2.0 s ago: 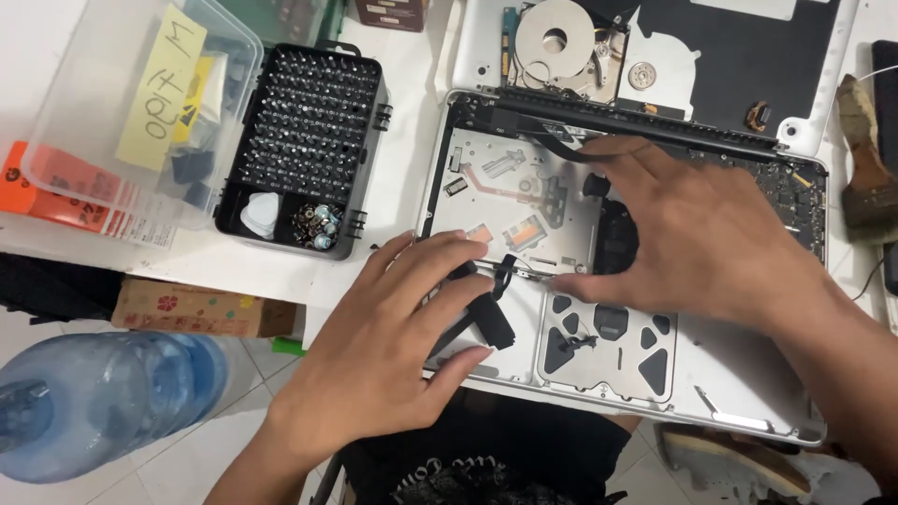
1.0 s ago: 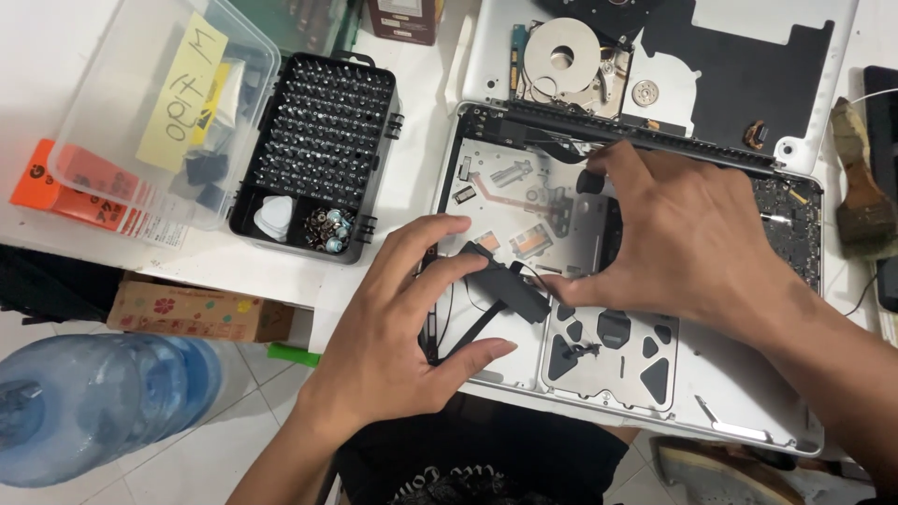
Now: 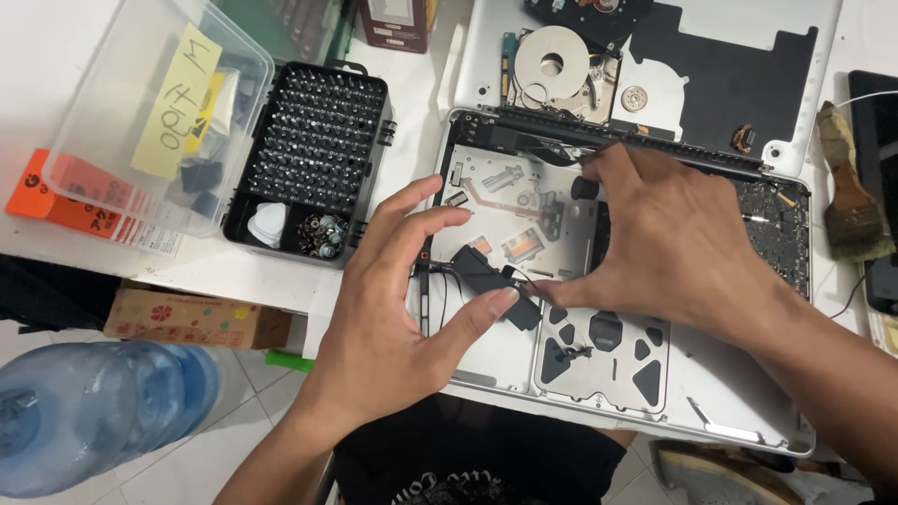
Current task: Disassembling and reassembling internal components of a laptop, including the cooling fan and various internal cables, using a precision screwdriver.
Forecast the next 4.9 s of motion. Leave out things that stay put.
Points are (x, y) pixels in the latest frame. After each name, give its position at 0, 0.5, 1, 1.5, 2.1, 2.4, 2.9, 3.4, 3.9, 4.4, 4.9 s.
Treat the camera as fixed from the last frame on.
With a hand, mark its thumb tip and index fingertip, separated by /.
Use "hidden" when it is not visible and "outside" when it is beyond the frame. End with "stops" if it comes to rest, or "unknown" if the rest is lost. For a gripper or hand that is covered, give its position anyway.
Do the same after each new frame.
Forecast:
precision screwdriver: (586, 188) (593, 192) (594, 193) (597, 198) (679, 189) (712, 177) (741, 156) (725, 165) (713, 168) (703, 181) (723, 166)
thin black wire: hidden hidden hidden hidden hidden hidden hidden hidden (635, 99) (632, 155) (543, 206)
left hand: (504, 300)/(470, 221) (504, 299)/(473, 223) (508, 298)/(472, 221) (509, 302)/(475, 222) (517, 193)/(523, 136) (530, 162)/(517, 155) (513, 108)/(490, 119) (489, 143)/(516, 124) (497, 144)/(519, 137) (472, 143)/(469, 129) (452, 356)/(454, 276)
right hand: (536, 292)/(600, 172) (537, 287)/(596, 169) (540, 289)/(604, 174) (543, 288)/(608, 168) (606, 204)/(618, 171) (636, 156)/(647, 144) (661, 133)/(680, 109) (644, 158)/(664, 123) (639, 167)/(653, 133) (633, 177)/(649, 143) (647, 174)/(649, 133)

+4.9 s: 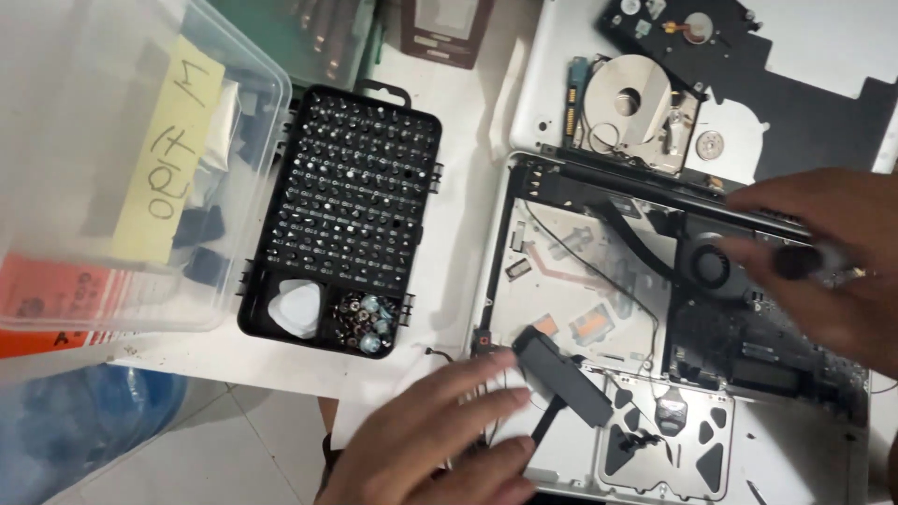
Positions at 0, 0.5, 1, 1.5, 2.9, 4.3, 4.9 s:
precision screwdriver: (825, 260) (649, 210) (641, 202) (636, 194) (716, 208) (799, 363) (741, 367)
black speaker module: (561, 376) (561, 376) (561, 376) (561, 376) (561, 376) (561, 376) (568, 424)
left hand: (519, 487)/(529, 400) (502, 382)/(514, 367) (512, 427)/(527, 384) (503, 418)/(521, 383) (535, 426)/(514, 377) (569, 466)/(567, 367) (581, 457)/(579, 363)
right hand: (727, 251)/(731, 200) (605, 221)/(579, 181) (595, 214)/(583, 190) (582, 211)/(580, 179) (679, 227)/(628, 189) (695, 385)/(714, 294) (679, 390)/(671, 315)

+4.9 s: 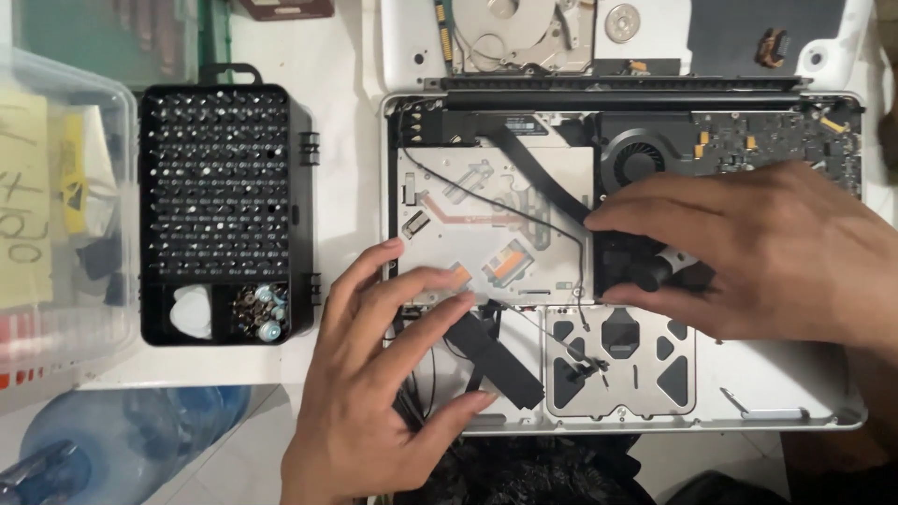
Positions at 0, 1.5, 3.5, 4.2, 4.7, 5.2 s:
precision screwdriver: (673, 264) (691, 255) (736, 246) (717, 245) (693, 278) (693, 259)
black speaker module: (494, 359) (435, 259) hidden (545, 360) (549, 353) (537, 352)
left hand: (493, 390)/(476, 297) (386, 298)/(373, 316) unknown
right hand: (614, 302)/(593, 223) (618, 291)/(616, 207) (638, 275)/(645, 187) (634, 271)/(642, 187) (606, 291)/(606, 222) (516, 302)/(531, 219)

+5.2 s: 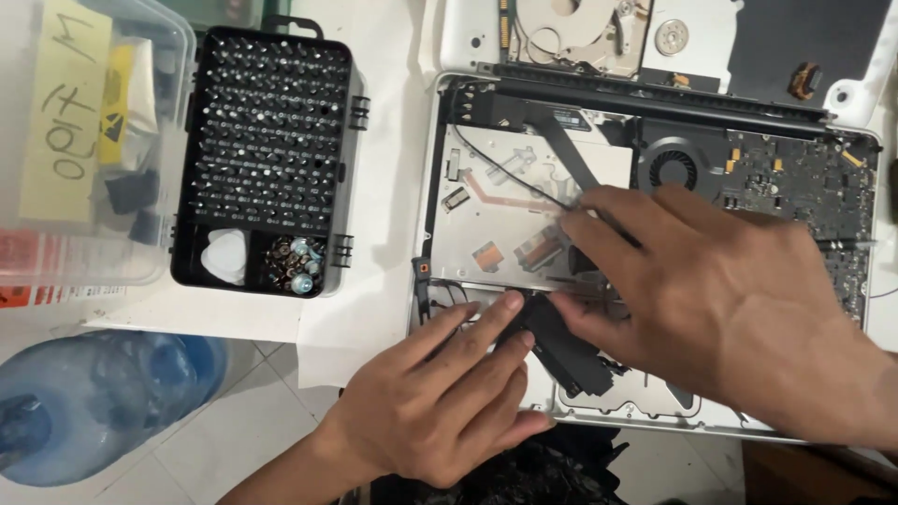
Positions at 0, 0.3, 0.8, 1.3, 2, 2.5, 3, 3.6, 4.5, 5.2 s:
precision screwdriver: (730, 269) (725, 271) (773, 233) (791, 235) (778, 245) (778, 237) (657, 145) (531, 68) (580, 52) (650, 105)
thin black wire: (530, 187) (535, 183) (553, 193) (544, 190) (548, 194) (542, 189) (576, 199) stops
left hand: (557, 425)/(521, 374) (555, 423)/(514, 376) (554, 419)/(515, 375) (555, 426)/(528, 333) (554, 317)/(474, 177) (553, 338)/(496, 196) (513, 388)/(534, 245) (505, 359)/(513, 247) (507, 354)/(512, 246) (521, 338)/(520, 238)
right hand: (548, 295)/(572, 217) (559, 294)/(581, 256) (570, 295)/(589, 275) (563, 295)/(595, 270) (578, 275)/(592, 285) (563, 294)/(595, 285) (589, 143)/(570, 114) (522, 91)/(465, 58) (561, 79)/(494, 68) unknown

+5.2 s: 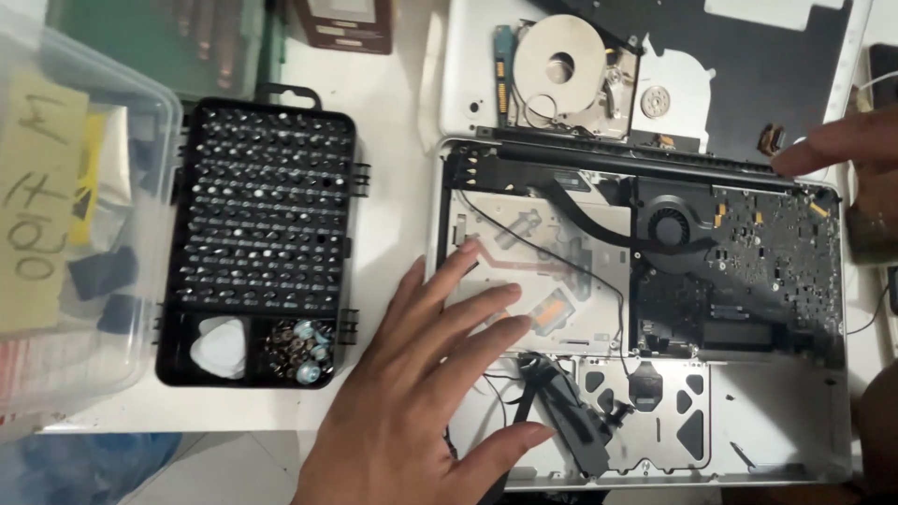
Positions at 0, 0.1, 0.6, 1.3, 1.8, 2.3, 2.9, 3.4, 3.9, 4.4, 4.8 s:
precision screwdriver: (646, 181) (655, 188) (699, 220) (737, 166) (767, 147) (751, 129) outside (883, 195) (897, 228) (733, 215) (795, 258)
curved black ribbon cable: (596, 231) (596, 231) (596, 231) (636, 154) (628, 142) (607, 226) (607, 226) (607, 226) (607, 226) (607, 226) (581, 166)
thin black wire: (568, 262) (568, 262) (568, 262) (568, 262) (568, 262) (568, 262) (568, 262) (568, 262) (514, 290) hidden hidden
left hand: (548, 430)/(535, 320) (553, 430)/(538, 320) (579, 440)/(553, 326) (545, 255)/(507, 187) (563, 250)/(513, 182) (577, 243)/(500, 151) (575, 242)/(499, 150) (576, 255)/(536, 221) (588, 307)/(546, 289) (651, 357)/(630, 273) (601, 362)/(636, 234)

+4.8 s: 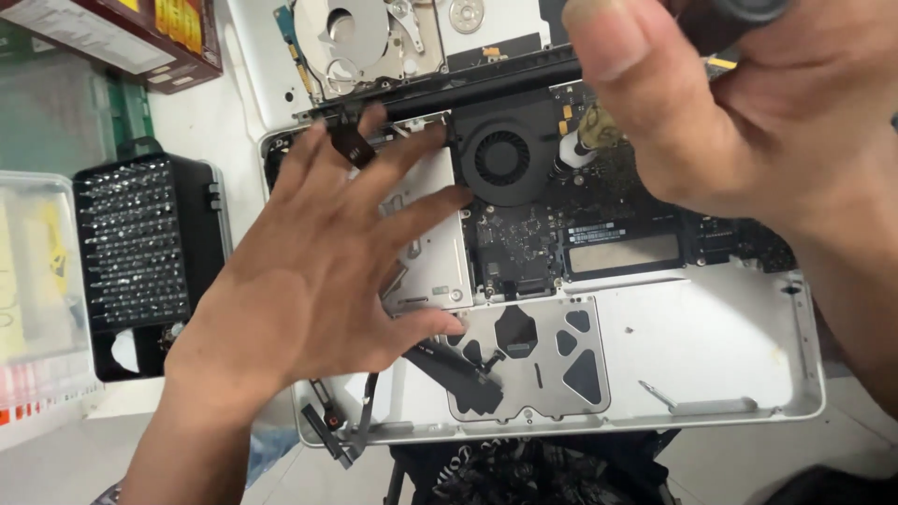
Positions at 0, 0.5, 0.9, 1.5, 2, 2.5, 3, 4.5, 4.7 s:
precision screwdriver: (645, 168) (674, 293) (561, 255) (573, 219) (567, 224) (580, 225) (572, 263) (538, 225) (518, 239)
curved black ribbon cable: (354, 144) (372, 104) (375, 103) (387, 81) (386, 80) (389, 76) (388, 70) (335, 135) (355, 172)
left hand: (464, 327)/(471, 188) (473, 344)/(482, 165) (471, 346)/(471, 204) (479, 351)/(480, 199) (483, 356)/(473, 214) (486, 353)/(472, 214) (491, 345)/(476, 203) (453, 318)/(443, 198) (414, 355)/(395, 249)

